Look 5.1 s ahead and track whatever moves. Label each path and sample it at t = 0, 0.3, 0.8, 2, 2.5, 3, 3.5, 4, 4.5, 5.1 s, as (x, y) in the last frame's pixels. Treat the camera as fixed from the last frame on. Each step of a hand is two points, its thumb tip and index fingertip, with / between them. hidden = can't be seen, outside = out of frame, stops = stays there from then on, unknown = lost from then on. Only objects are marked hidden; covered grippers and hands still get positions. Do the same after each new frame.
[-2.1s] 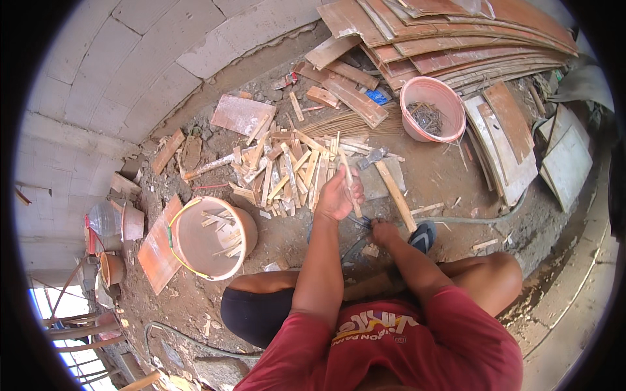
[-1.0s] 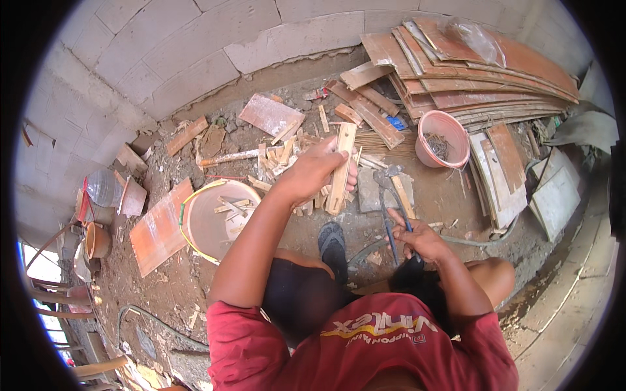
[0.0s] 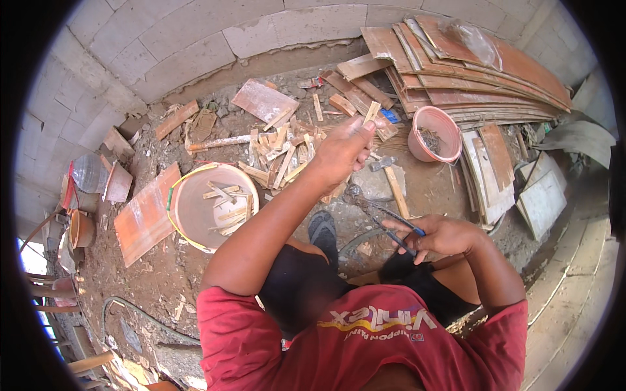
metal pincers with blue handles: (381, 215) (387, 212) (401, 218) (440, 153) (452, 139) (399, 169) (395, 165) (401, 163) (373, 138) (347, 116)
wide pale wood slat: (358, 142) (365, 139) (371, 138) (319, 145) (333, 149) (351, 148) (359, 144) (356, 135) (341, 124) (308, 111)
left hand: (371, 124)/(380, 129) (373, 123)/(386, 132) (383, 128)/(385, 139) (334, 126)/(334, 131) (347, 137)/(347, 139) (366, 136)/(363, 145) (368, 144)/(358, 158) (365, 139)/(356, 155) (343, 135)/(341, 136) (308, 123)/(308, 121)
right hand: (411, 247)/(387, 223) (414, 242)/(392, 224) (411, 234)/(400, 238) (440, 169)/(441, 177) (460, 155)/(463, 150) (408, 191)/(404, 164) (413, 189)/(406, 158) (413, 178)/(408, 160) (387, 144)/(391, 138) (355, 133)/(360, 129)

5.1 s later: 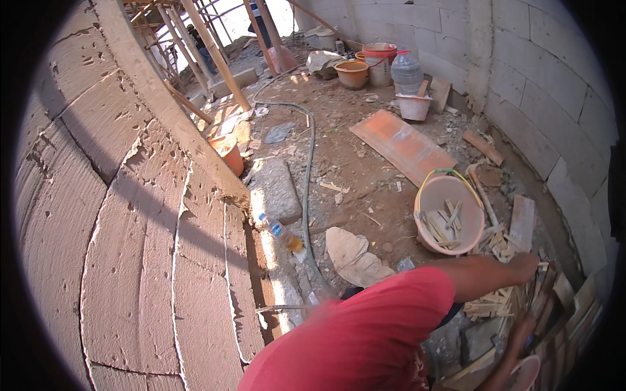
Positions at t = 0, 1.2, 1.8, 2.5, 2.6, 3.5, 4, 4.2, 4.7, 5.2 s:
metal pincers with blue handles: (536, 298) (525, 353) (529, 342) (527, 343) (527, 343) (527, 342) (527, 342) (528, 341) (525, 343) (531, 345)
wide pale wood slat: (538, 266) (544, 295) (541, 304) (539, 305) (539, 305) (545, 306) (544, 306) (544, 305) (543, 308) (556, 301)
left hand: (531, 270)/(531, 269) (548, 302)/(543, 301) (544, 311)/(539, 307) (542, 314)/(540, 306) (542, 314)/(539, 307) (549, 312)/(552, 304) (547, 314)/(551, 305) (546, 314)/(551, 304) (544, 315)/(549, 305) (549, 313)/(559, 296)
right hand: (526, 310)/(527, 313) (512, 363)/(531, 355) (516, 358)/(531, 349) (516, 356)/(529, 350) (516, 357)/(527, 352) (516, 357)/(528, 351) (516, 357)/(528, 350) (516, 356)/(529, 350) (515, 355)/(519, 358) (529, 346)/(526, 352)

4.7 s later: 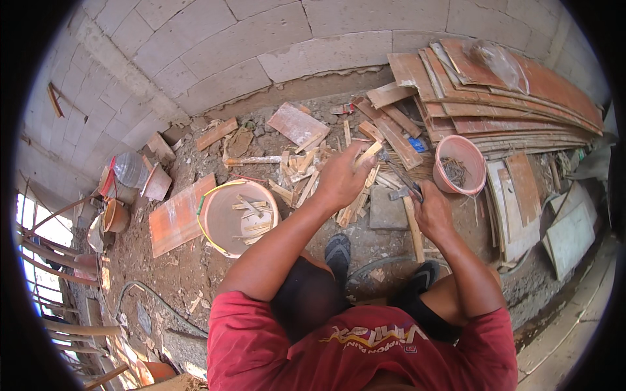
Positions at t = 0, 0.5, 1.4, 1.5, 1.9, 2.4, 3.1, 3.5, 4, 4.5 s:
metal pincers with blue handles: (404, 180) (411, 170) hidden hidden hidden hidden hidden (375, 187) (382, 166) (393, 157)
wide pale wood slat: (362, 160) (376, 132) (353, 127) (350, 125) hidden hidden hidden hidden (331, 142) (377, 138)
left hand: (371, 161)/(365, 148) (371, 154)/(360, 133) (343, 140)/(344, 139) (340, 140)/(339, 136) (323, 152)/(320, 140) (319, 162)/(320, 158) (343, 181)/(348, 178) (340, 175)/(346, 171) (322, 169)/(324, 168) (366, 167)/(365, 163)
right hand: (413, 196)/(419, 189) (411, 174)/(417, 176) (390, 179)/(394, 163) (389, 182)/(395, 168) (393, 182)/(401, 182) (395, 186)/(402, 184) (385, 186)/(387, 171) (377, 199)/(381, 203) (383, 186)/(383, 186) (392, 164)/(391, 164)

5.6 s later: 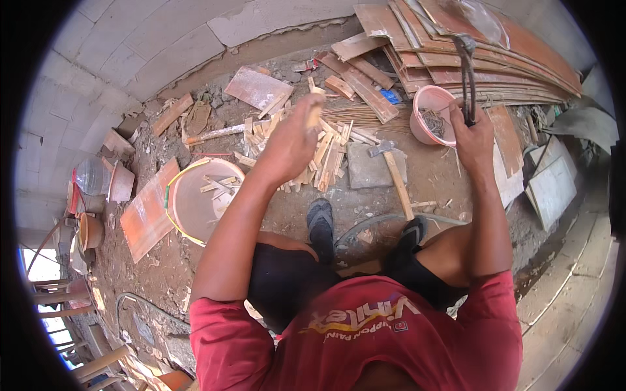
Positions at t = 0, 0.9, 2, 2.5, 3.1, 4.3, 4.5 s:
metal pincers with blue handles: (468, 83) (448, 88) (379, 144) (378, 153) (355, 129) (376, 120) (395, 138)
wide pale wood slat: (312, 117) (267, 114) (299, 138) stops
narrow pale wood stick: hidden hidden hidden (188, 203) (249, 140) (347, 185) (351, 194)
left hand: (317, 131)/(320, 106) (257, 99)/(244, 91) (245, 198)/(242, 196) (180, 201)/(183, 192) (248, 148)/(257, 130) (349, 191)/(351, 195) (353, 199)/(355, 203)
right hand: (445, 112)/(445, 113) (446, 112)/(442, 111) (391, 161)/(388, 154) (383, 165)/(381, 160) (365, 135)/(367, 143) (386, 145)/(391, 130) (403, 161)/(410, 151)

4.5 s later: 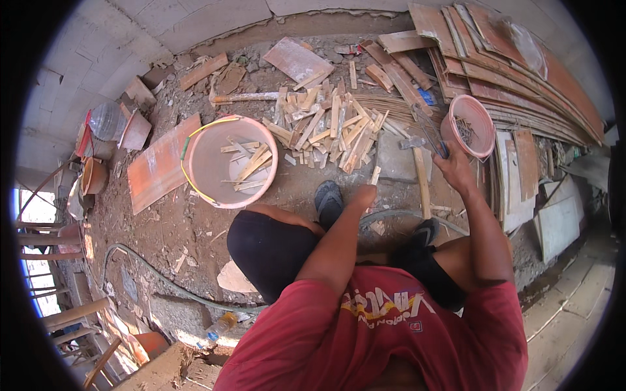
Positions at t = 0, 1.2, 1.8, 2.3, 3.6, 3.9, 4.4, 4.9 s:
metal pincers with blue handles: (431, 134) (435, 162) (406, 198) (418, 176) (400, 174) (399, 174) (427, 173) (418, 192)
narrow pale wood stick: (374, 182) (392, 182) (393, 188) (393, 177) (381, 174) (382, 176) (395, 184) (401, 194)
left hand: (376, 187)/(376, 191) (392, 184)/(392, 193) (396, 183)/(398, 193) (395, 175)/(397, 178) (382, 178)/(381, 182) (382, 178)/(381, 182) (396, 188)/(394, 191) (404, 190)/(404, 192)
right hand: (435, 157)/(443, 149) (426, 177)/(432, 184) (408, 200)/(418, 202) (410, 193)/(406, 197) (405, 184)/(414, 184) (404, 181)/(414, 183) (425, 192)/(433, 193) (423, 195)/(430, 196)

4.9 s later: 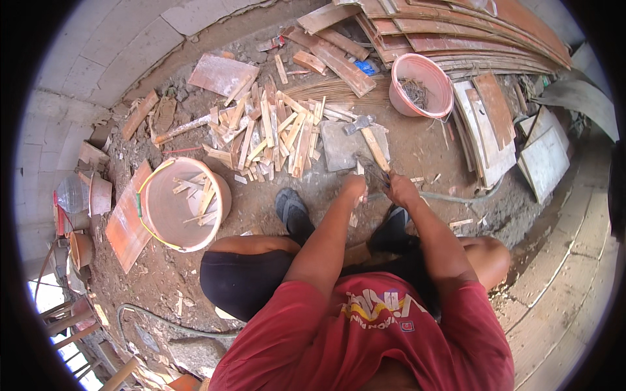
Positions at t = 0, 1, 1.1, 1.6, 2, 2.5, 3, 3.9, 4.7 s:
metal pincers with blue handles: (377, 174) (420, 159) (429, 167) (445, 167) (479, 127) (444, 94) (395, 107) (305, 175) (372, 130)
narrow pale wood stick: (361, 180) (351, 125) (356, 125) (372, 121) (392, 70) (192, 109) (209, 123) (206, 118) (235, 96)
left hand: (362, 175)/(363, 178) (349, 124)/(365, 121) (351, 123)/(371, 125) (370, 133)/(374, 136) (382, 72)/(359, 65) (196, 95)/(200, 79) (193, 101)/(201, 94) (211, 112)/(229, 109) (242, 92)/(244, 95)
right hand: (384, 176)/(392, 174) (428, 182)/(417, 151) (435, 192)/(419, 155) (451, 198)/(448, 202) (494, 172)/(484, 169) (461, 112)/(461, 114) (402, 121)/(395, 111) (300, 189)/(299, 179) (396, 142)/(395, 139)

